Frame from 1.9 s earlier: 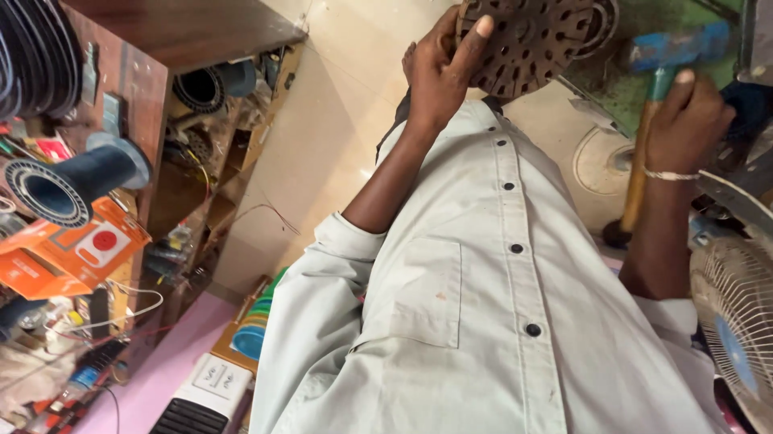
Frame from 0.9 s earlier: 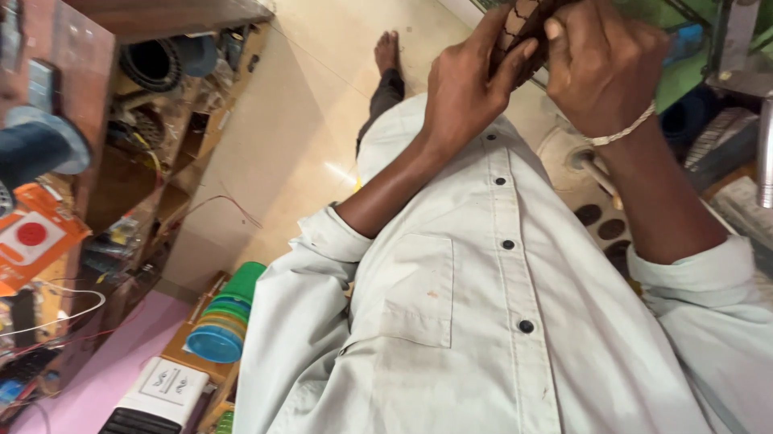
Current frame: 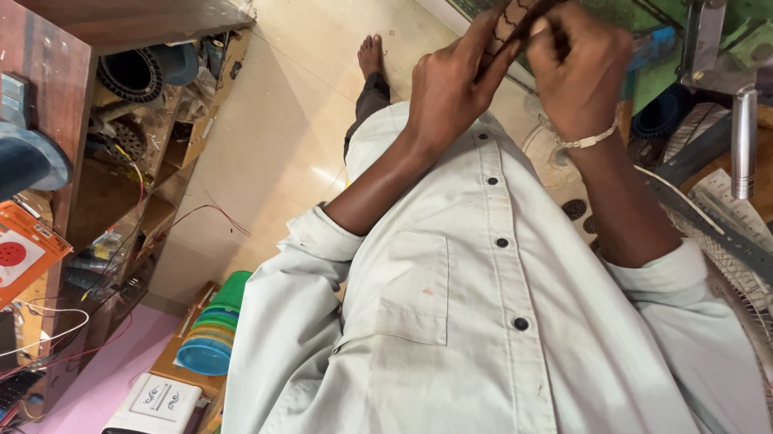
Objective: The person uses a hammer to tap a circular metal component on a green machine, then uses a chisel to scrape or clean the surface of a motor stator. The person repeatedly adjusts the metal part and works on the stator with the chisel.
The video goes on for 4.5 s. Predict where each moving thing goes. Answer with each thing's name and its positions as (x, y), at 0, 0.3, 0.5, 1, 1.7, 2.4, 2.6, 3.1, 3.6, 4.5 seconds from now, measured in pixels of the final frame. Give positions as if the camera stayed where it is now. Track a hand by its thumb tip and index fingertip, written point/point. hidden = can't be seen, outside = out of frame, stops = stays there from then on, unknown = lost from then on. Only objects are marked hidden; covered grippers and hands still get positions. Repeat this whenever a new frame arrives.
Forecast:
round slotted metal motor stator: (517, 24) (546, 10) (574, 31) (625, 33) (610, 26) (551, 61) (603, 45) outside (589, 33) (574, 23)
left hand: (514, 46)/outside (511, 49)/(499, 7) (494, 43)/(474, 7) (486, 24)/(484, 15) (488, 38)/outside (477, 48)/(489, 22) (459, 44)/(485, 3) (466, 41)/(481, 17) (431, 44)/(435, 21) (440, 21)/(447, 1)
right hand: (544, 25)/(549, 29) (541, 44)/(553, 45) (597, 33)/(583, 33) (495, 131)/(509, 76) (584, 41)/(557, 19) (573, 56)/(544, 44) (590, 49)/(552, 25) (564, 64)/(552, 35) (597, 48)/(627, 11) (612, 8)/(621, 1)

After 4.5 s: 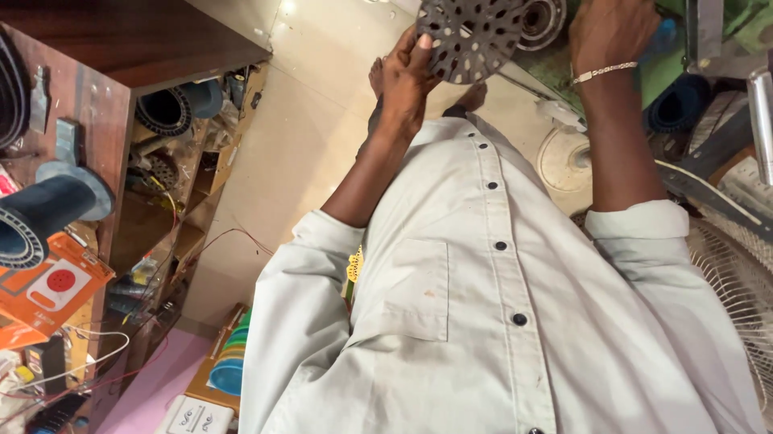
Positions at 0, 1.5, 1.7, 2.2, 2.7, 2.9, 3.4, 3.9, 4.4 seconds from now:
blue-headed hammer with wooden handle: (658, 46) (658, 46) (658, 46) (658, 46) (658, 46) (658, 46) (658, 46) outside (534, 8)
round slotted metal motor stator: (471, 30) (147, 168) (116, 161) (116, 161) (116, 161) (116, 161) hidden hidden hidden
thin metal pin: hidden hidden hidden hidden hidden hidden (490, 28) (459, 3) (451, 3)
left hand: (427, 35)/(434, 17) (394, 11)/outside (389, 11)/outside (394, 15)/outside (488, 73)/(482, 35) (482, 72)/(476, 44) (474, 46)/(474, 31) (447, 20)/(444, 10) (445, 12)/(440, 6)
right hand: (599, 6)/outside (609, 57)/(608, 87) (603, 67)/(595, 98) (577, 50)/(569, 79) (530, 57)/(537, 95) (497, 50)/(499, 71) (512, 28)/(505, 38) (559, 47)/(590, 2) (543, 52)/(542, 15)

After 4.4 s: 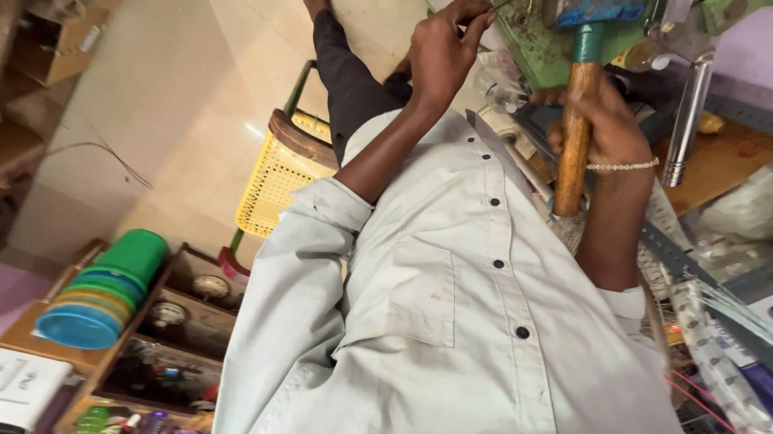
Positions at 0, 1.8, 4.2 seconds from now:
blue-headed hammer with wooden handle: (586, 58) (553, 46) (557, 40)
right hand: (571, 98)/(576, 56) (538, 64)/(575, 16) (542, 62)/(580, 14)

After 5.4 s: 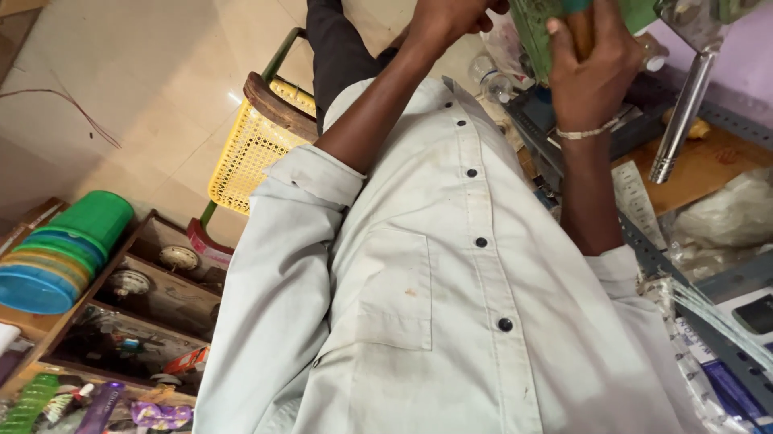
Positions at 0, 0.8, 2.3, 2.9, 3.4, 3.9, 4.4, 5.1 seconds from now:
blue-headed hammer with wooden handle: (580, 14) (582, 22) (707, 137) stops
round slotted metal motor stator: hidden hidden outside outside outside (653, 39) (624, 36) (602, 29)
right hand: (561, 24)/outside (568, 16)/(583, 11) (654, 20)/(621, 17) outside (717, 17)/outside (677, 107)/(668, 86) (654, 84)/(645, 65) (651, 71)/(640, 54)

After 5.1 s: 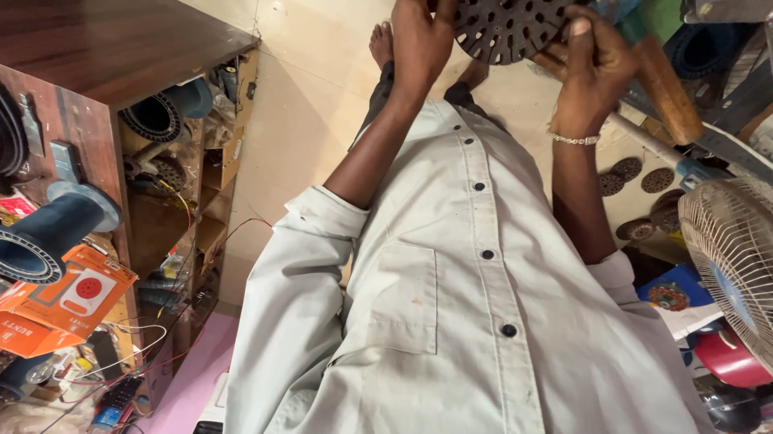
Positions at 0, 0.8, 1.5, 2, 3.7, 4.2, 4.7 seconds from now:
blue-headed hammer with wooden handle: (640, 42) (640, 42) (640, 42) (640, 42) (551, 60) (475, 40) (627, 63)
round slotted metal motor stator: (510, 14) (497, 24) (497, 55) (481, 31) hidden hidden (519, 7)
left hand: outside/(451, 2) outside (470, 18)/outside (480, 7)/outside unknown
right hand: (578, 23)/(568, 13) outside (495, 23)/(510, 16) (478, 2)/outside (581, 52)/(588, 19) (541, 37)/(553, 5) (686, 74)/(689, 51)

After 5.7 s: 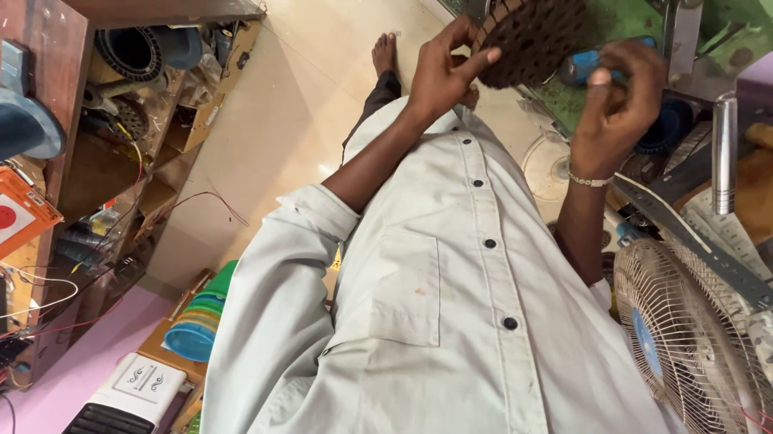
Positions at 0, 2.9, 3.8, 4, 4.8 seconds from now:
round slotted metal motor stator: (531, 36) (497, 13) (391, 237) (227, 305) (67, 373)
left hand: (492, 54)/(479, 50) (486, 26)/(472, 18) (384, 245)/(374, 220) (232, 307)/(212, 303) (74, 393)/(71, 394)
right hand: (601, 68)/(608, 51) (605, 7)/(619, 2) (512, 274)/(507, 267) (347, 250)/(351, 249) (101, 142)/(81, 136)

